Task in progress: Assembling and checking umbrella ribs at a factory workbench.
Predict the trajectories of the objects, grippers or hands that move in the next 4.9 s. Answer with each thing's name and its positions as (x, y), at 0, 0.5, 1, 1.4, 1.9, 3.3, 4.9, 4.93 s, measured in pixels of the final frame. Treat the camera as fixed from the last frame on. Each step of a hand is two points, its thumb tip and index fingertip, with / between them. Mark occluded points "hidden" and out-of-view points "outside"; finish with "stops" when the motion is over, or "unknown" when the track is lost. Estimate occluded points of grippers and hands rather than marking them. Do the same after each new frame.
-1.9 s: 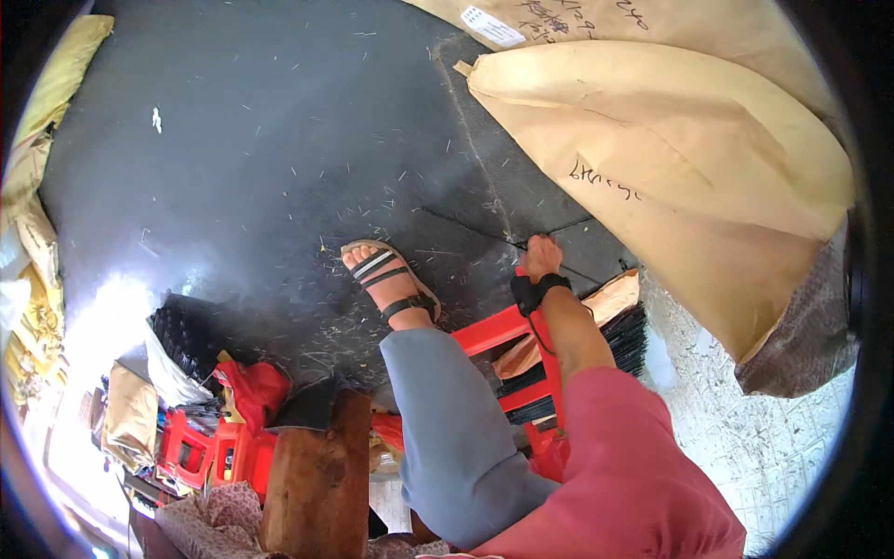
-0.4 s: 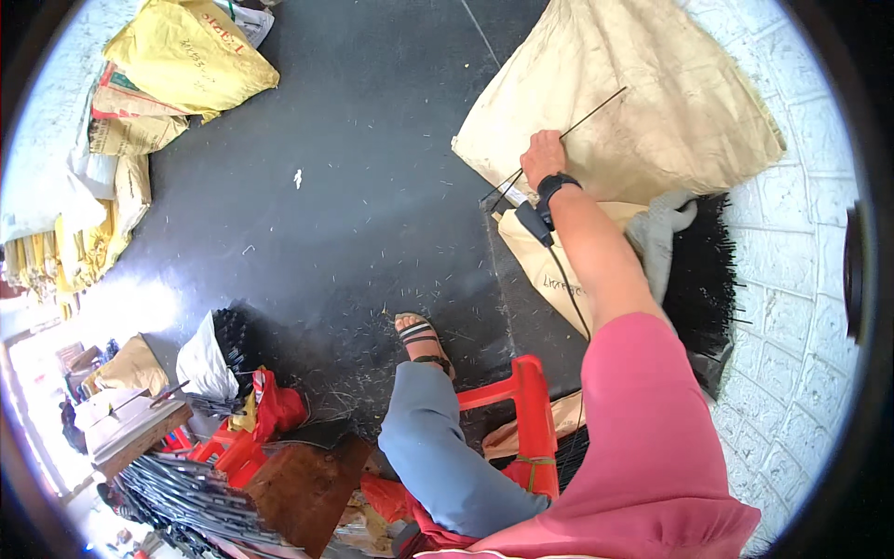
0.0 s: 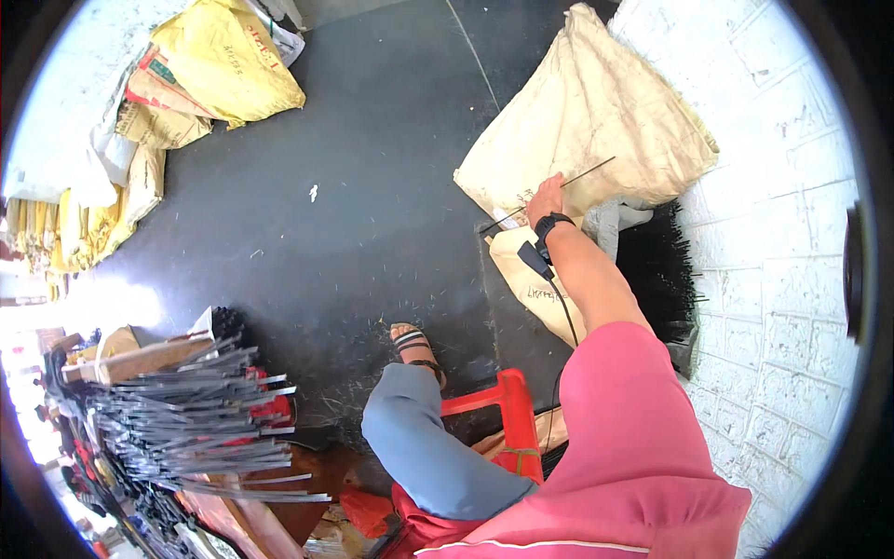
left hand: outside/(212, 548) outside outside outside outside outside outside outside
right hand: (533, 206)/(540, 192) (517, 359)/(517, 353) (241, 521)/(243, 511) (183, 421)/(182, 410) (150, 441)/(153, 427) outside outside outside

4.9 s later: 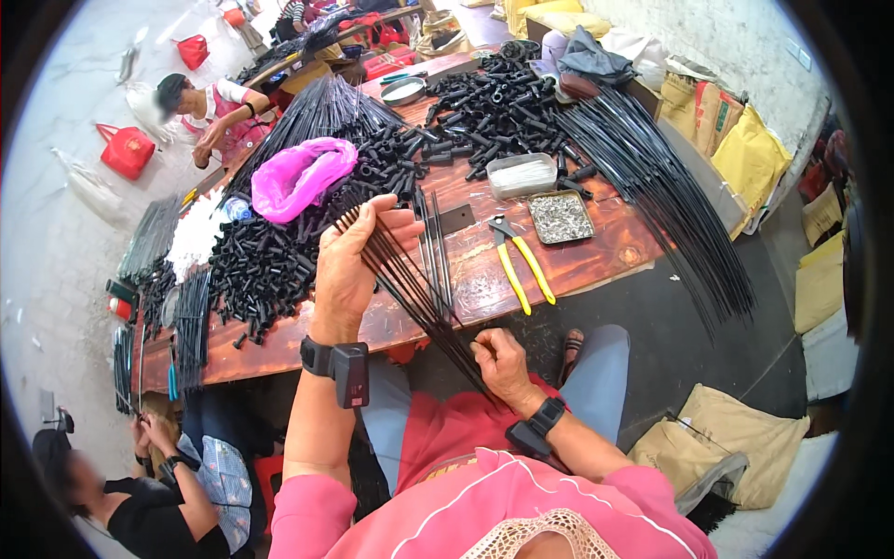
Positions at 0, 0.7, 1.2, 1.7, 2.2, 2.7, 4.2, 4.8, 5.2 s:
small bunch of black umbrella ribs: hidden hidden (379, 322) (379, 322) (379, 322) (379, 322) (393, 291) (384, 294) (393, 292)
left hand: (364, 204)/(392, 200) (396, 216)/(421, 219) (376, 194)/(406, 193) (405, 215)/(432, 210) (435, 232)/(455, 229) (447, 239)/(462, 222) (403, 287)/(378, 280) (376, 277)/(339, 251) (379, 269)/(334, 261)
right hand: (477, 343)/(483, 339) (491, 350)/(492, 344) (478, 357)/(489, 347) (491, 335)/(498, 331) (426, 241)/(400, 219) (415, 260)/(388, 237) (410, 252)/(405, 251) (403, 254)/(403, 256) (411, 255)/(411, 253)

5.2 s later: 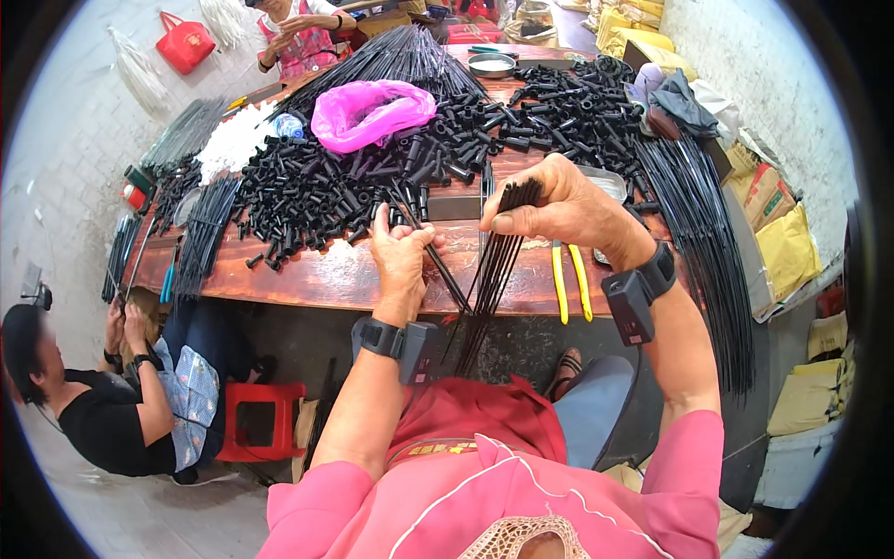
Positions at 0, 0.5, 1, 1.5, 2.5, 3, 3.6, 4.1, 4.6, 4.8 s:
small bunch of black umbrella ribs: (434, 257) (456, 244) (477, 243) (463, 223) (463, 223) (463, 223) hidden hidden hidden hidden
left hand: (430, 230)/(382, 207) (445, 182)/(429, 160) (468, 182)/(463, 157) (504, 299)/(499, 221) (509, 292)/(532, 299) (503, 289)/(527, 282) (503, 304)/(524, 289) (502, 304)/(527, 287) (506, 304)/(528, 288) (497, 298)/(519, 280)
right hand: (492, 229)/(489, 226) (502, 230)/(500, 228) (490, 268)/(486, 257) (475, 231)/(472, 225) (480, 242)/(470, 232) (473, 251)/(464, 231) (471, 252)/(462, 243) (478, 248)/(470, 237) (475, 260)/(463, 252) (473, 255)/(465, 246)

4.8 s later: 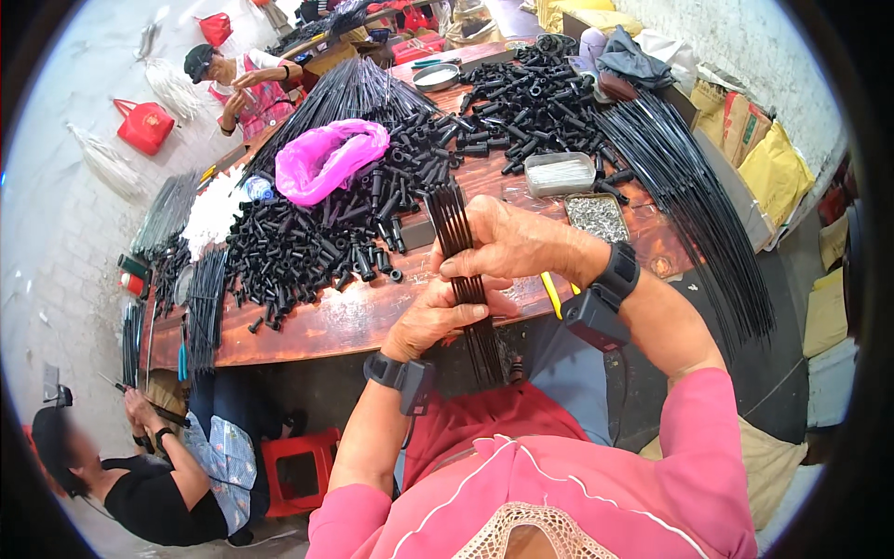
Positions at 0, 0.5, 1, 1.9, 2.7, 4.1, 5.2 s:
bundle of black umbrella ribs: (468, 286) (467, 288) (465, 287) (465, 288) (448, 289) (444, 296) (497, 300)
single black umbrella rib: hidden hidden hidden hidden (510, 269) (467, 254) hidden
left hand: (486, 312)/(506, 288) (482, 307)/(505, 287) (480, 304)/(503, 293) (484, 308)/(505, 287) (480, 312)/(496, 300) (479, 320)/(496, 307) (496, 322)/(514, 308)
right hand: (447, 279)/(440, 272) (448, 279)/(434, 271) (440, 274)/(427, 266) (443, 279)/(443, 271) (508, 259)/(527, 249) (462, 204)/(465, 195) (457, 213)/(452, 208)

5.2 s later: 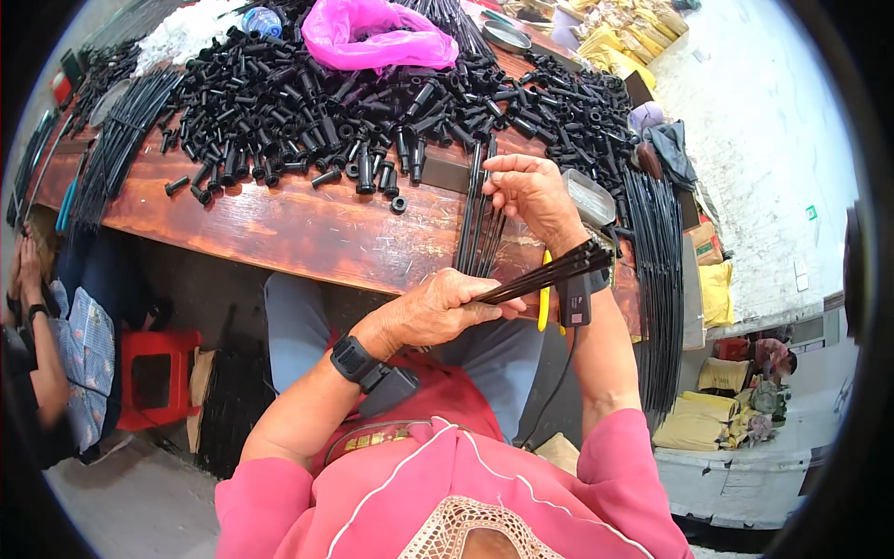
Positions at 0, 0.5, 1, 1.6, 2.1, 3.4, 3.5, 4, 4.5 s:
bundle of black umbrella ribs: (510, 289) (517, 293) (518, 295) (519, 293) (505, 278) (465, 261) (469, 261) (473, 258) (489, 263)
single black umbrella rib: hidden hidden (486, 211) (492, 213) hidden (515, 257) (516, 255) (498, 251) (515, 251)
left hand: (502, 312)/(520, 305) (502, 315)/(520, 305) (504, 316)/(525, 306) (505, 315)/(525, 305) (499, 311)/(517, 304) (482, 300)/(497, 287) (484, 299)/(501, 285) (491, 296)/(506, 286) (496, 301)/(505, 290)
right hand: (494, 175)/(487, 166) (471, 177)/(487, 181) (487, 173)/(487, 171) (496, 161)/(506, 150) (544, 184)/(536, 177) (517, 260)/(507, 236) (516, 259)/(509, 223) (509, 268)/(517, 258) (513, 268)/(508, 231)

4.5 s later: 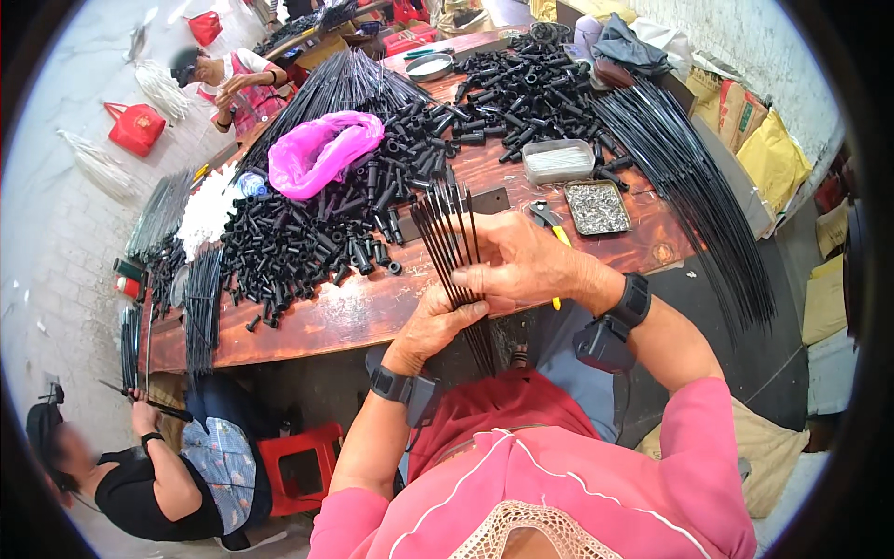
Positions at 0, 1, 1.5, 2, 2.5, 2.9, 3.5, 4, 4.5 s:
left hand: (492, 304)/(502, 290) (468, 269)/(477, 235) (470, 252)/(471, 225) (447, 240)/(455, 217) (441, 258)/(448, 238) (441, 263)/(444, 225) (452, 242)/(465, 211) (452, 223)/(465, 199) (444, 228)/(455, 206)
right hand: (460, 277)/(447, 250) (436, 244)/(403, 227) (440, 249)/(378, 201) (437, 228)/(400, 179) (475, 240)/(472, 233) (566, 145)/(564, 145) (582, 139)/(579, 140) (538, 215)/(490, 195) (537, 220)/(468, 196)

